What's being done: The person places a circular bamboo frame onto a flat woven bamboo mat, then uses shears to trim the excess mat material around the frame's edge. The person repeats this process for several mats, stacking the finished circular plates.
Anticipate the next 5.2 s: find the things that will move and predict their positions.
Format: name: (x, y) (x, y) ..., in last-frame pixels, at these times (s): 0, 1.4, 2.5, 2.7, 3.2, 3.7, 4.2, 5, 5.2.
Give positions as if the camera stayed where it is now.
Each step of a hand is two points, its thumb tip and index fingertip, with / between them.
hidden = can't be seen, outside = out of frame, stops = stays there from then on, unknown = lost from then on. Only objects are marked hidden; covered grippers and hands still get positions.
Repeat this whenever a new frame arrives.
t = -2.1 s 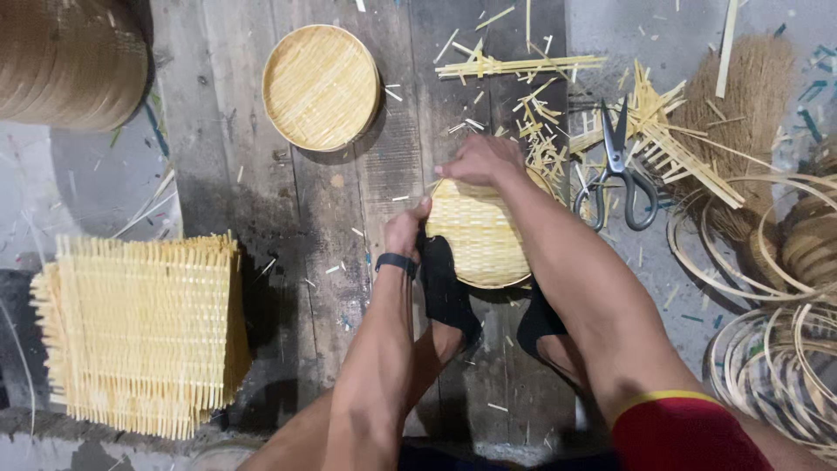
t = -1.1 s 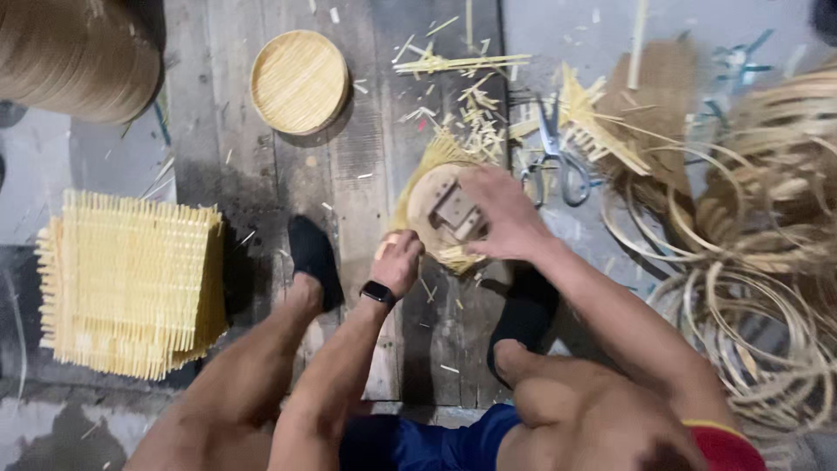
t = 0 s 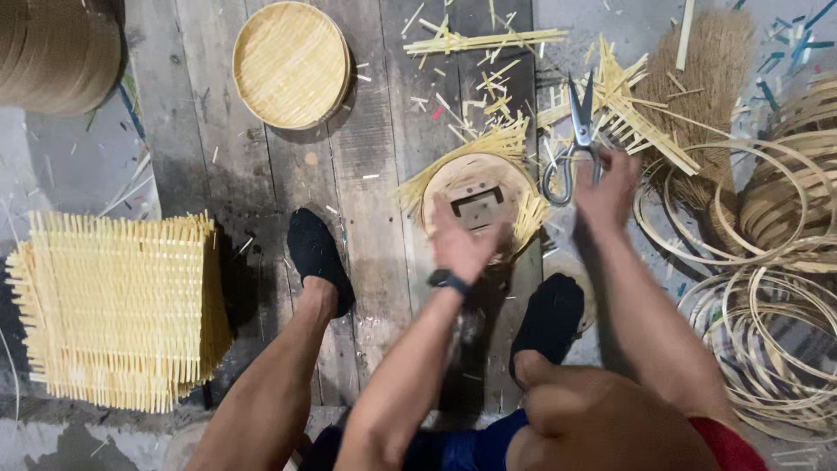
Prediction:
round woven bamboo plate: (479, 203) (489, 202) (491, 202) (485, 203) (488, 205) (491, 214) (481, 212) stops
round wooden mold with handle: (479, 205) (490, 202) (493, 205) (488, 206) (489, 207) (492, 217) (482, 214) stops
large metal shears: (582, 144) (574, 207) (566, 186) (571, 185) (565, 188) (549, 182) (539, 178) (538, 176) (552, 180)
left hand: (502, 221)/(434, 198) (515, 221)/(451, 179) (510, 230)/(475, 167) (520, 222)/(469, 173) (512, 243)/(489, 175) (502, 250)/(510, 187) (514, 212)/(471, 183) (503, 241)/(498, 196) (503, 237)/(471, 180)
right hand: (570, 169)/(602, 153) (585, 228)/(593, 213) (584, 206)/(589, 188) (581, 207)/(612, 181) (587, 199)/(599, 190) (573, 207)/(586, 172) (554, 205)/(577, 171) (555, 201)/(573, 167) (577, 198)/(579, 173)

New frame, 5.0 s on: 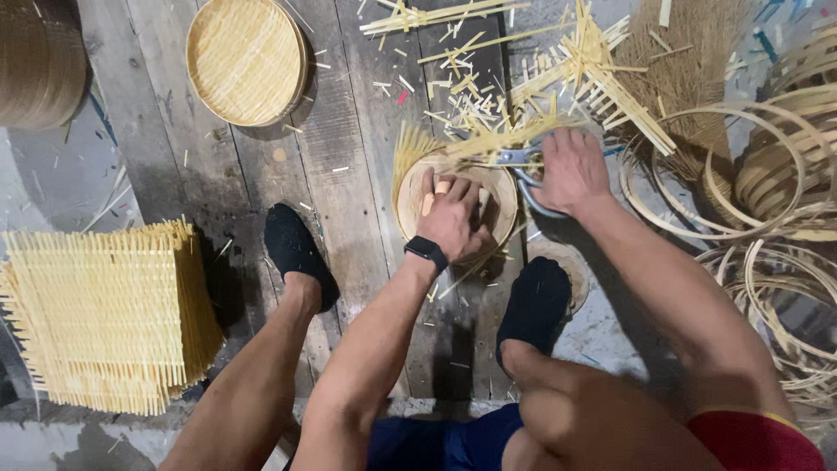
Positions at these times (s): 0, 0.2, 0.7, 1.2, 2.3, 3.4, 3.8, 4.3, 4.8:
round woven bamboo plate: (455, 203) (451, 199) (453, 200) (459, 197) (457, 204) (468, 217) (469, 217) (468, 207) (465, 196)
round wooden mold with handle: (456, 204) (452, 202) (454, 202) (461, 199) (459, 205) (468, 221) (468, 219) (468, 211) (464, 200)
large metal shears: (515, 157) (532, 160) (531, 157) (520, 157) (569, 131) (572, 124) stops
left hand: (481, 230)/(473, 184) (479, 227)/(440, 170) (467, 234)/(452, 167) (484, 242)/(464, 167) (454, 251)/(476, 189) (430, 155)/(428, 152) (416, 203)/(408, 203) (434, 244)/(445, 246) (445, 245)/(452, 243)
right hand: (536, 183)/(553, 144) (560, 177)/(562, 149) (548, 172)/(563, 147) (538, 173)/(566, 143) (569, 130)/(582, 110) (519, 212)/(527, 205) (522, 224)/(523, 222) (513, 237)/(512, 241) (504, 234)/(502, 229)

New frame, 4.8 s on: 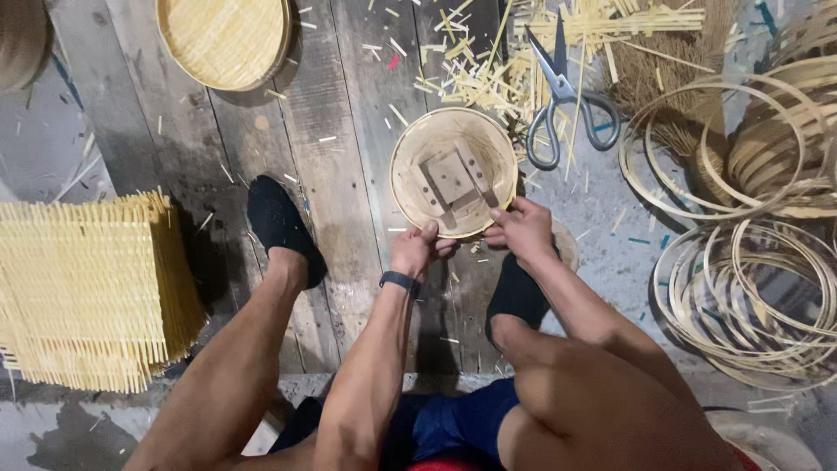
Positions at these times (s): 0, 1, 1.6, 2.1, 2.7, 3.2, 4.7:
round woven bamboo plate: (454, 173) (444, 166) (409, 161) (382, 135) (268, 48) (261, 53) (232, 30)
round wooden mold with handle: (452, 177) (495, 194) (572, 157) (553, 180) (553, 180) (553, 180) (568, 155)
left hand: (433, 222)/(440, 221) (392, 167)/(395, 159) (377, 194)/(344, 200) (322, 161)/(314, 155) (220, 84)/(210, 72) (217, 87)/(206, 71) (304, 129)/(291, 134)
right hand: (493, 210)/(491, 205) (503, 204)/(519, 151) (532, 163)/(584, 109) (432, 111)/(433, 94) (307, 2)/outside outside/(297, 1) (560, 167)/(592, 96)

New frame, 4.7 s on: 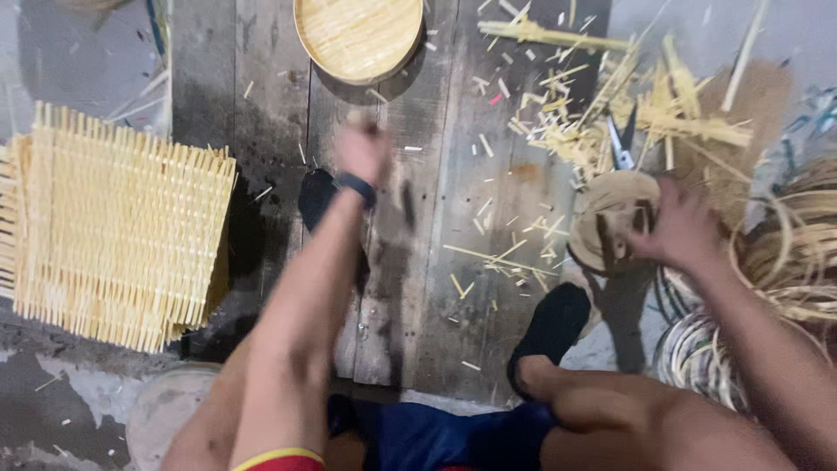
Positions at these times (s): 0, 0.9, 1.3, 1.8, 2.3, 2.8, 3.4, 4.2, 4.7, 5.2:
round wooden mold with handle: (617, 222) (509, 195) (507, 190) hidden hidden hidden hidden hidden hidden hidden
square woven bamboo mat: (124, 220) (124, 220) (99, 225) (522, 194) (531, 195) (523, 194) (535, 195) stops
thin bamboo hoop: hidden hidden hidden hidden hidden (788, 253) (756, 251) (589, 241) (563, 223) (567, 214)
left hand: (383, 129)/(367, 130) (417, 184)/(407, 169) (178, 229)/(174, 226) (496, 269)/(518, 240) (456, 199)/(446, 193) (446, 200)/(423, 185) (422, 186)/(394, 167) (495, 176)/(502, 198) (454, 172)/(465, 196) (458, 176)/(471, 190)
right hand: (619, 233)/(660, 181) (542, 219)/(539, 229) (544, 227)/(533, 226) (619, 205)/(590, 201) (575, 205)/(581, 199) (775, 265)/(794, 256) (704, 299)/(709, 291) (726, 231)/(733, 189) (697, 239)/(644, 243) (678, 246)/(657, 237)

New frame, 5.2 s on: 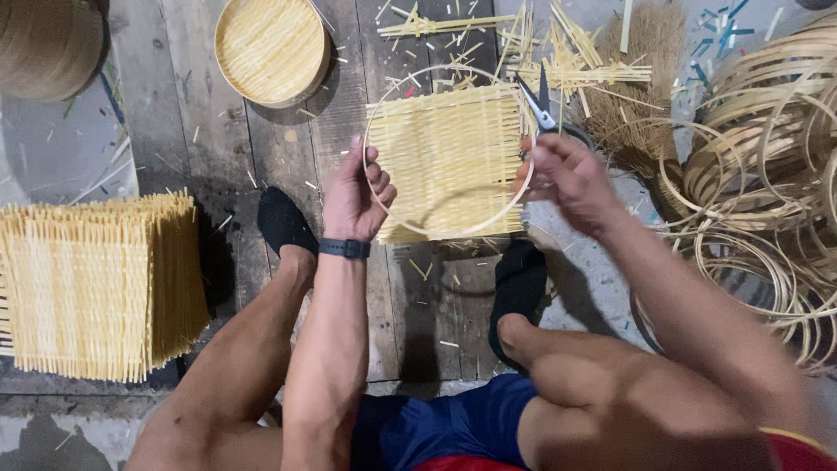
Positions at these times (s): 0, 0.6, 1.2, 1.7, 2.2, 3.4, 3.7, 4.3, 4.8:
square woven bamboo mat: (447, 164) (447, 164) (447, 164) (447, 164) (447, 164) (447, 164) (439, 138) (450, 136) (448, 161)
thin bamboo hoop: (449, 152) (444, 161) (445, 165) (448, 166) (445, 171) (440, 165) (444, 158) (445, 160) (448, 168)
left hand: (355, 145)/(370, 155) (385, 170)/(375, 162) (389, 171)/(379, 166) (391, 176)/(383, 170) (389, 178)/(379, 170) (388, 164)/(377, 166) (418, 113)/(412, 99) (430, 103)/(430, 106) (432, 102)/(426, 119)
right hand: (537, 149)/(524, 149) (499, 147)/(504, 142) (499, 151)/(502, 144) (506, 151)/(510, 146) (502, 156)/(507, 148) (493, 147)/(497, 140) (416, 223)/(415, 179) (421, 213)/(418, 184) (453, 106)/(454, 110)

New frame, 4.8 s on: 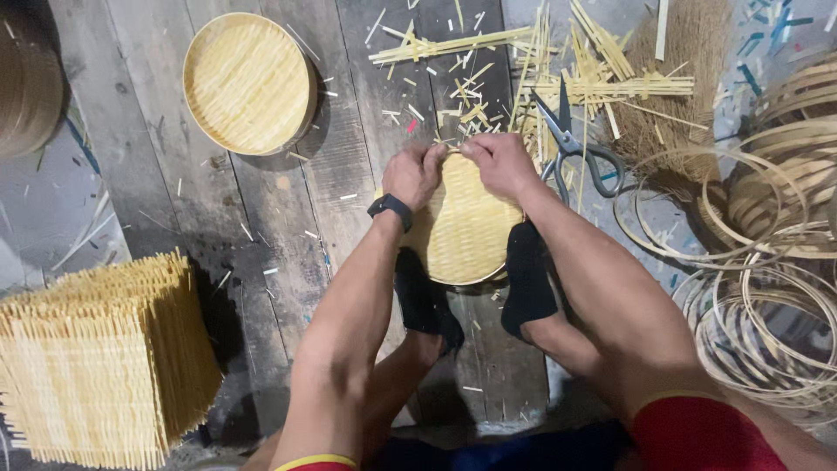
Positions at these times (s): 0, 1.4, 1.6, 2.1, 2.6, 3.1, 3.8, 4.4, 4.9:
round wooden mold with handle: hidden hidden hidden (462, 248) (448, 240) (459, 232) (452, 216) (469, 214) (473, 214)
large metal shears: (570, 145) (570, 145) (570, 145) (570, 145) (570, 145) (559, 152) (567, 222) (558, 225) (534, 192)
square woven bamboo mat: (463, 216) (460, 219) (470, 197) (464, 248) (453, 238) (460, 232) (453, 212) (470, 213) (473, 212)
thin bamboo hoop: (463, 217) (460, 222) (470, 203) (464, 252) (454, 242) (461, 236) (452, 217) (470, 215) (473, 215)
left hand: (441, 147)/(436, 162) (409, 208)/(408, 206) (431, 205)/(420, 182) (463, 313)/(474, 295) (352, 239)/(348, 234) (468, 252)/(419, 221) (486, 223)/(439, 195) (508, 233)/(466, 195) (503, 244)/(482, 199)
right hand: (466, 149)/(467, 151) (457, 134)/(469, 125) (539, 135)/(535, 145) (526, 297)/(531, 216) (443, 287)/(432, 214) (530, 189)/(548, 165) (562, 247)/(566, 241) (558, 239)/(581, 226) (553, 196)/(572, 178)

